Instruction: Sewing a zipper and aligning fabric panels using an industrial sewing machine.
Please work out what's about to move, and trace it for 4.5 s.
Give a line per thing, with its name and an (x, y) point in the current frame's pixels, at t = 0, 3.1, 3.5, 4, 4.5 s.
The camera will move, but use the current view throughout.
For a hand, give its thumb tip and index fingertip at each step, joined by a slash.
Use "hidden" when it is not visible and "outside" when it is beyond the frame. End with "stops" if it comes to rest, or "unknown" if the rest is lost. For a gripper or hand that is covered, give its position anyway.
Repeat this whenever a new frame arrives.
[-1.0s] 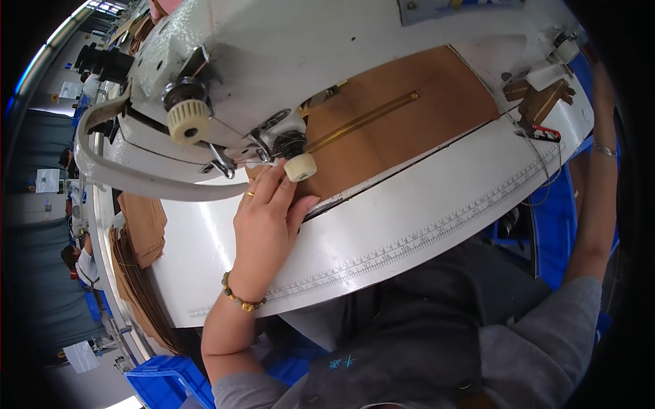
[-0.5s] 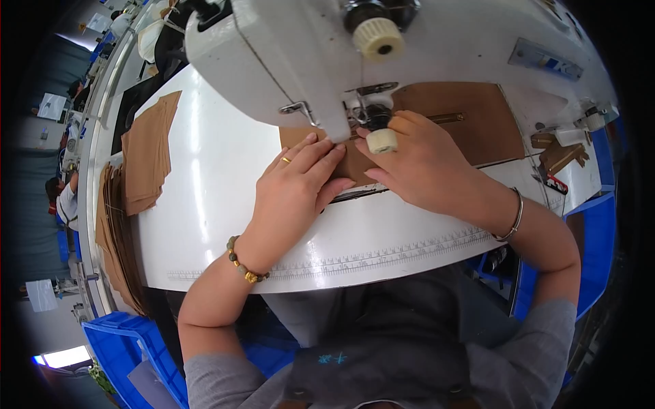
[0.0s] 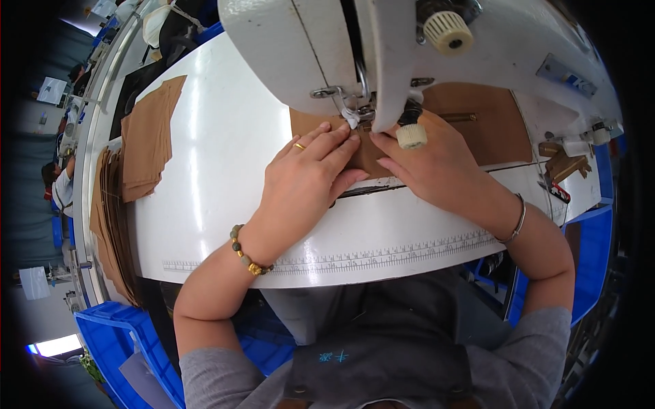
brown fabric panel with gold zipper: (435, 118) (426, 110) (424, 190) (405, 212) (404, 215)
left hand: (359, 176)/(353, 140) (412, 184)/(419, 148) (412, 243)/(412, 193) (345, 194)/(339, 142) (364, 210)/(352, 149)

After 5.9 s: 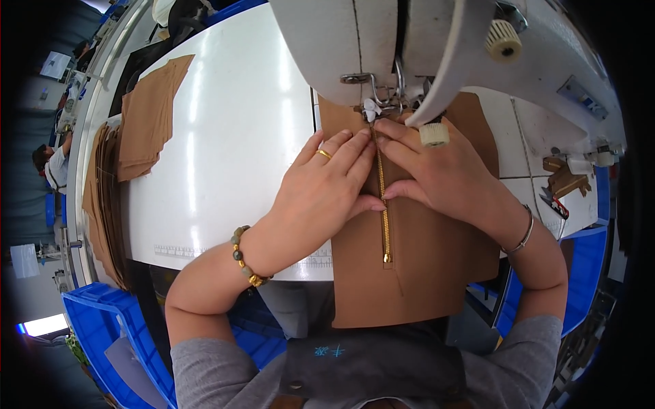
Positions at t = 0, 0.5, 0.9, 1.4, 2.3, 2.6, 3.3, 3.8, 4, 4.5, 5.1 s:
brown fabric panel with gold zipper: (411, 213) (411, 208) (411, 205) (411, 183) (411, 188) (411, 184) (439, 172) (434, 175) (427, 178) (411, 193) (411, 189)
right hand: (390, 193)/(391, 153) (389, 188)/(388, 145) (385, 184)/(384, 141) (394, 260)/(401, 202) (434, 293)/(400, 267) (442, 295)/(407, 272) (504, 221)/(492, 206) (470, 160)/(466, 137) (476, 158)/(473, 138) (402, 270)/(386, 247) (391, 279)/(384, 246)

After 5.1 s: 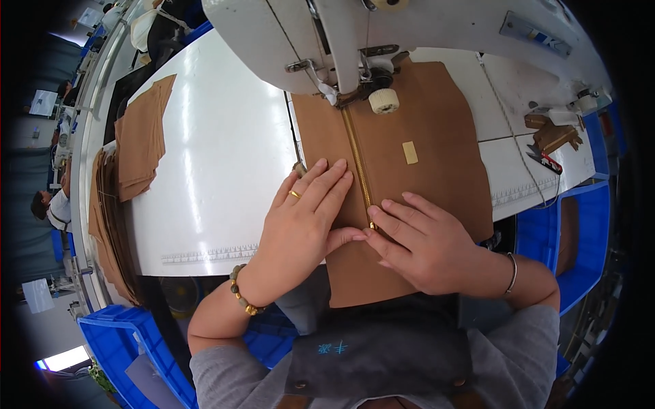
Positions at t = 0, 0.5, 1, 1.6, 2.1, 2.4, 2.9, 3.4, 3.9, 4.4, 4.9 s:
brown fabric panel with gold zipper: (392, 166) (390, 165) (390, 163) (382, 150) (379, 147) (378, 140) (378, 137) (378, 127) (373, 116) (376, 114) (370, 109)
left hand: (356, 235)/(345, 173) (363, 246)/(351, 169) (362, 242)/(355, 166) (352, 189)/(337, 117) (353, 184)/(337, 117) (350, 200)/(335, 151) (358, 210)/(349, 158) (352, 186)/(342, 131) (351, 163)/(338, 117) (354, 174)/(344, 126) (354, 179)/(346, 131)
right hand: (387, 256)/(373, 224) (382, 235)/(370, 172) (384, 233)/(371, 170) (367, 176)/(355, 127) (366, 171)/(359, 127) (374, 191)/(366, 154) (378, 191)/(369, 158) (375, 170)/(365, 137) (369, 151)/(362, 122) (373, 134)/(363, 112) (369, 166)/(355, 125)

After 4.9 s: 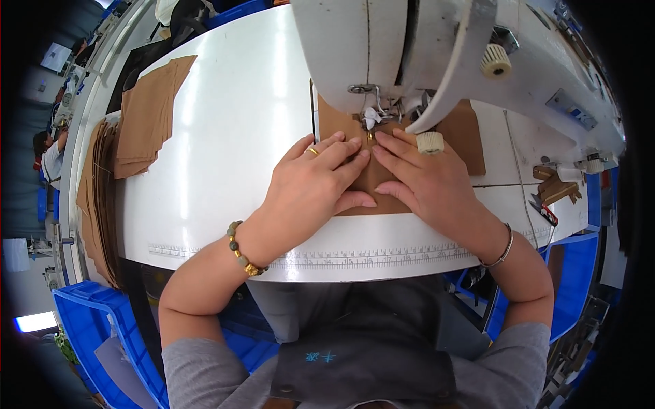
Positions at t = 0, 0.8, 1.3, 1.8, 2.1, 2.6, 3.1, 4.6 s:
brown fabric panel with gold zipper: (394, 135) (390, 142) (392, 140) (399, 139) (399, 139) (399, 138) (398, 137) (406, 177)
left hand: (365, 202)/(366, 152) (367, 185)/(362, 135) (366, 183)/(361, 134) (370, 177)/(364, 135) (372, 178)/(365, 135) (372, 179)/(366, 136) (368, 177)/(364, 136) (363, 289)/(350, 263)
right hand: (381, 191)/(377, 148) (380, 174)/(383, 142) (408, 172)/(412, 146) unknown

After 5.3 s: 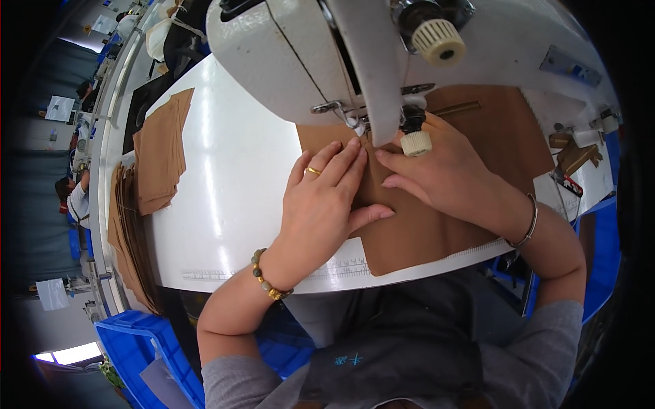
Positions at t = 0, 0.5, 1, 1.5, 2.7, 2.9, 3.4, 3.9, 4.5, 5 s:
brown fabric panel with gold zipper: (420, 174) (420, 173) (422, 171) (422, 168) (428, 158) (437, 149) (440, 144) (433, 146) (429, 249) (431, 242)
red and black thread snips: (568, 183) (568, 183) (568, 183) (568, 183) (568, 183) (568, 183) (568, 183) (568, 183) (565, 185) (425, 190)
left hand: (387, 213)/(358, 154) (381, 208)/(355, 150) (381, 203)/(354, 145) (379, 200)/(352, 142) (377, 195)/(356, 138) (363, 185)/(362, 138) (381, 238)/(397, 195) (373, 232)/(382, 193) (351, 310)/(372, 295) (384, 313)/(383, 287)
right hand: (391, 186)/(386, 158) (390, 179)/(385, 155) (387, 176)/(386, 154) (384, 171)/(385, 151) (398, 187)/(411, 178) (326, 269)/(335, 176) (252, 226)/(272, 125) (316, 288)/(306, 243) (570, 193)/(574, 180) (440, 195)/(438, 180)

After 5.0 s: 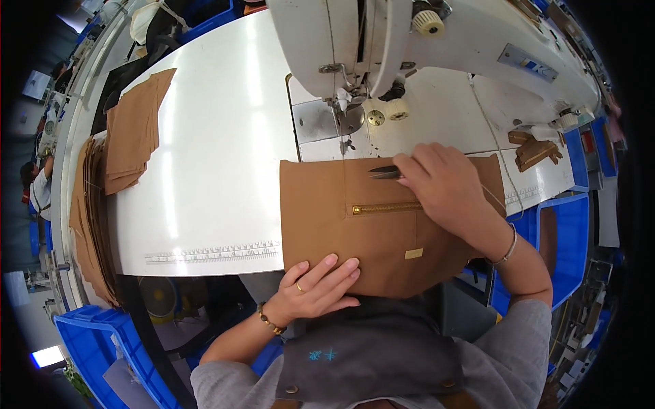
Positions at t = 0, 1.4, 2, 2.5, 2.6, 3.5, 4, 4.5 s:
brown fabric panel with gold zipper: (397, 227) (380, 230) (562, 249) (565, 244) stops
red and black thread snips: (394, 172) (533, 180) stops
bundle of brown zippers: (537, 153) (537, 153) (537, 153) (532, 152) (530, 151) (574, 163) (539, 161) (540, 163)
left hand: (354, 296)/(353, 269) (323, 278)/(329, 270) (291, 255)/(288, 240) (290, 254)/(290, 239) (292, 254)/(291, 240) (300, 256)/(296, 241) stops
right hand: (408, 177)/(407, 162) (406, 201)/(426, 186) (570, 273)/(567, 274) (548, 146)/(549, 138) (540, 144)/(539, 135) (574, 155)/(579, 143) (535, 169)/(544, 151) (539, 172)/(534, 155)

